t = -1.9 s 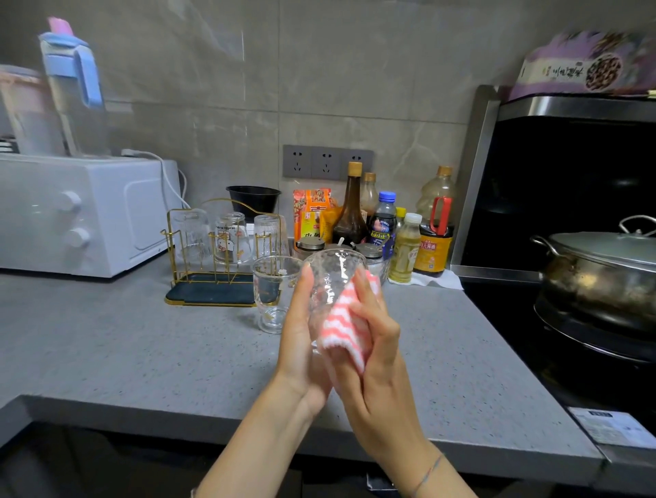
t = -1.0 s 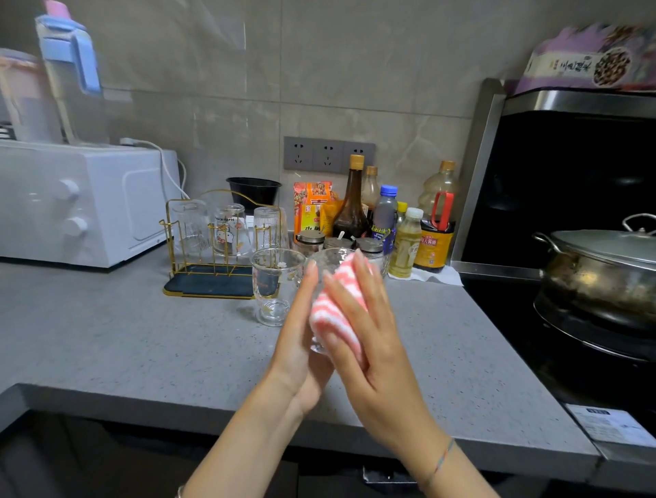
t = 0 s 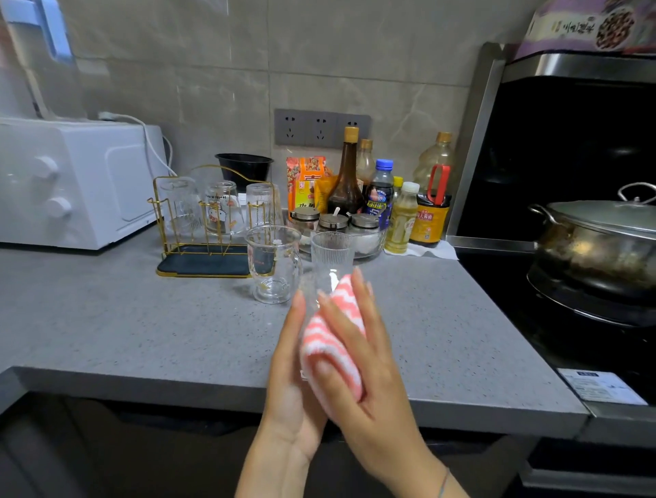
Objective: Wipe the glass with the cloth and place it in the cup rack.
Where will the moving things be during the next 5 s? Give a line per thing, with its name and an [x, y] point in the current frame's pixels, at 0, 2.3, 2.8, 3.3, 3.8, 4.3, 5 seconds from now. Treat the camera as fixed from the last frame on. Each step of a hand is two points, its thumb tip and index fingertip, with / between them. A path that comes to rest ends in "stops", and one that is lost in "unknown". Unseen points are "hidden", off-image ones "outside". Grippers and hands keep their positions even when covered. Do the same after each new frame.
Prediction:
clear curved glass with small flower prints: [328, 334] hidden hidden [330, 320] [337, 335] [342, 333] [351, 320]
pink and white striped cloth: [333, 337] [322, 323] [354, 300] [386, 276] [358, 300] [351, 315] [356, 324]
right hand: [312, 356]/[318, 289] [315, 332]/[301, 283] unknown

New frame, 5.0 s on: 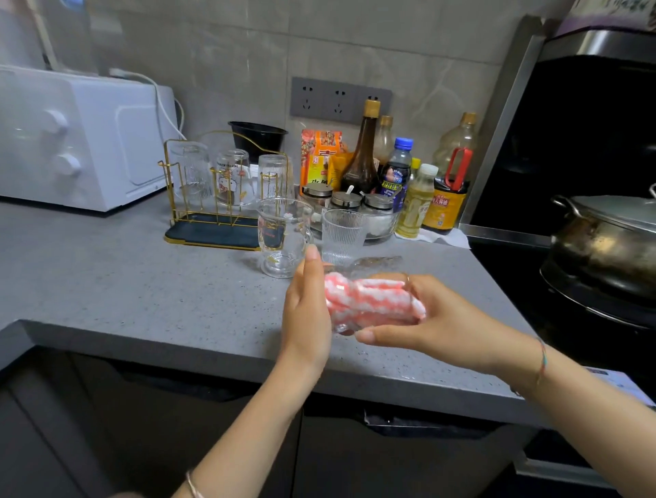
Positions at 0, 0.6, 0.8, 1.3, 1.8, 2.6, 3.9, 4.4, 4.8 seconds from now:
clear curved glass with small flower prints: [364, 298] [367, 292] [368, 293] [363, 290] [377, 283] [366, 292] [368, 278] [355, 285] [359, 289]
pink and white striped cloth: [371, 302] [373, 296] [374, 293] [374, 296] [382, 283] [368, 286] [374, 280] [360, 287] [364, 285]
left hand: [316, 245]/[331, 249] [325, 248]/[346, 254] [343, 251]/[353, 266] [336, 257]/[345, 273] [356, 272]/[354, 243] [355, 282]/[346, 249] [354, 276]/[341, 227] [342, 270]/[336, 254] [343, 286]/[340, 235]
right hand: [359, 335]/[343, 296] [357, 336]/[341, 286] [357, 323]/[342, 293] [358, 334]/[344, 293] [371, 315]/[354, 282] [362, 313]/[347, 281] [357, 314]/[349, 283] [344, 329]/[330, 288] [350, 318]/[336, 287]

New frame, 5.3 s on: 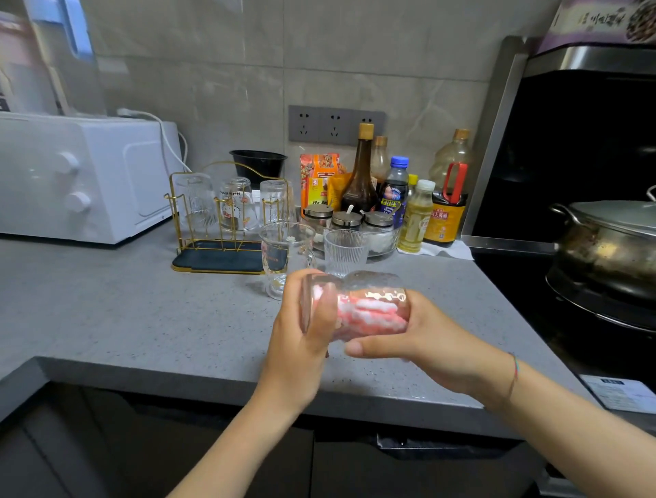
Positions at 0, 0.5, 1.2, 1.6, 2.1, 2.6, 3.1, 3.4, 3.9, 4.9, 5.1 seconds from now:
clear curved glass with small flower prints: [356, 306] [368, 310] [366, 311] [364, 302] [364, 318] [362, 365] [365, 367] [352, 339] [334, 309] [342, 300] [351, 313]
pink and white striped cloth: [364, 312] [372, 307] [370, 309] [366, 314] [369, 320] [375, 364] [393, 339] [405, 279] [333, 284] [352, 285] [354, 275]
left hand: [338, 285]/[338, 277] [350, 315]/[340, 245] [366, 320]/[341, 267] [331, 263]/[352, 281] [348, 315]/[340, 275] [362, 307]/[399, 358] [389, 347]/[382, 325] [368, 301]/[361, 290] [308, 254]/[362, 267] [313, 248]/[382, 281] [324, 265]/[376, 274]
right hand: [349, 358]/[332, 314] [358, 332]/[348, 314] [360, 332]/[341, 303] [354, 339]/[339, 307] [359, 361]/[340, 324] [391, 393]/[361, 372] [406, 360]/[374, 347] [400, 281]/[380, 262] [338, 315]/[324, 272] [345, 322]/[331, 288] [370, 292]/[346, 267]

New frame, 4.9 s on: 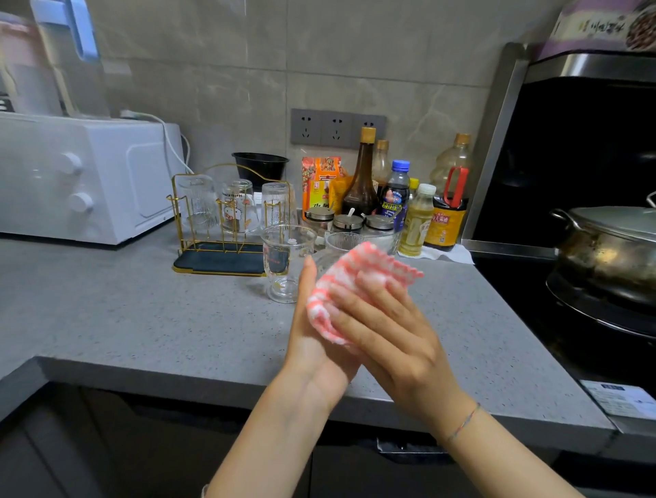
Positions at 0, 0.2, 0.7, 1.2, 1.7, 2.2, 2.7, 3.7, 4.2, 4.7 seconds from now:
clear curved glass with small flower prints: [343, 303] [352, 316] [333, 347] [344, 355] [359, 336] [365, 335] [365, 304] [363, 291] [365, 285] [343, 287]
pink and white striped cloth: [354, 287] [356, 278] [358, 315] [375, 333] [376, 318] [398, 318] [397, 291] [406, 279] [403, 269] [380, 277]
left hand: [315, 251]/[384, 284] [326, 268]/[377, 277] [333, 328]/[344, 319] [346, 326]/[355, 317] [418, 397]/[352, 277] [376, 360]/[396, 343] [400, 350]/[363, 277] [376, 312]/[368, 286] [414, 340]/[346, 235] [314, 271]/[380, 306]
right hand: [346, 325]/[333, 290] [372, 295]/[348, 270] [372, 291]/[328, 283] [346, 295]/[365, 331] [355, 286]/[378, 320] [377, 270]/[397, 318] [385, 249]/[396, 293] [391, 228]/[398, 280] [393, 218]/[405, 261] [377, 229]/[383, 277]

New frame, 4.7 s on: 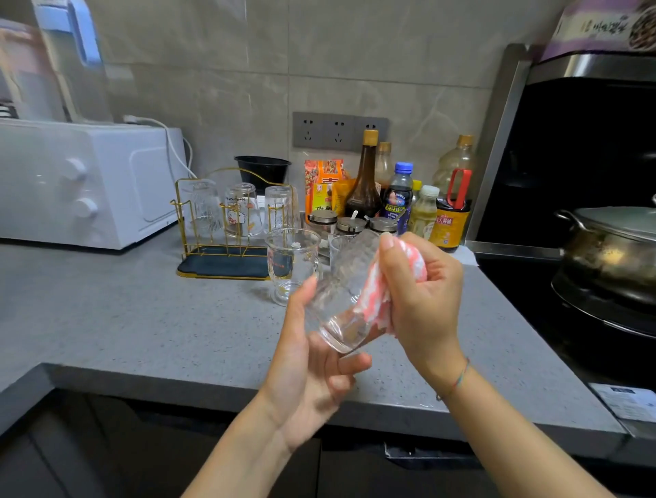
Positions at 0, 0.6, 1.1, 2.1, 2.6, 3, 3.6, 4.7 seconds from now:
clear curved glass with small flower prints: [352, 293] [351, 285] [318, 308] [240, 269] [218, 257] [221, 205] [224, 206] [227, 227]
pink and white striped cloth: [390, 282] [386, 275] [383, 298] [355, 336] stops
left hand: [322, 276]/[389, 312] [361, 295]/[342, 277] [285, 287]/[311, 302] [213, 248]/[244, 238] [200, 231]/[238, 234] [214, 272]/[220, 276] [218, 281]/[220, 281] [220, 281]/[221, 286]
right hand: [385, 234]/[392, 283] [385, 226]/[387, 271] [391, 254]/[381, 272] [232, 291]/[254, 244] [200, 234]/[202, 205] [214, 197]/[215, 155] [212, 202]/[221, 173] [219, 220]/[227, 189]

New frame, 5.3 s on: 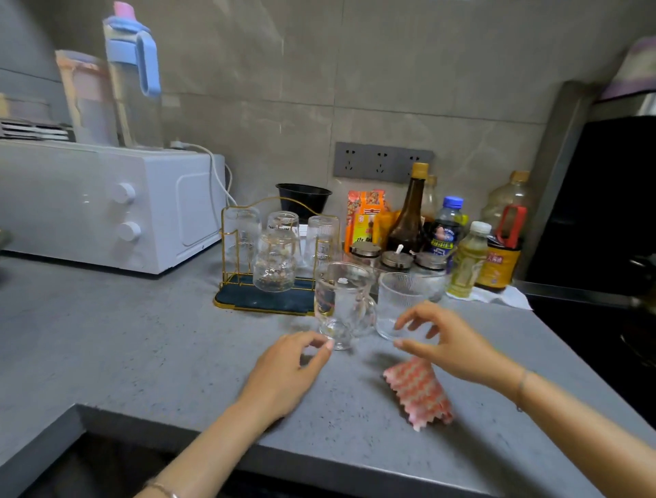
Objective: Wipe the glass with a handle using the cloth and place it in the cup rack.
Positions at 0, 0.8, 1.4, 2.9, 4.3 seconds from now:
pink and white striped cloth: [418, 391] [442, 399] [454, 402] [485, 365] [468, 421]
left hand: [332, 342]/[334, 341] [457, 382]/[447, 358] [478, 331]/[478, 326] [471, 307]/[474, 323] [458, 437]/[454, 419]
right hand: [391, 342]/[395, 330] [454, 357]/[458, 361] [500, 329]/[466, 330] [505, 287]/[495, 283] [488, 459]/[472, 432]

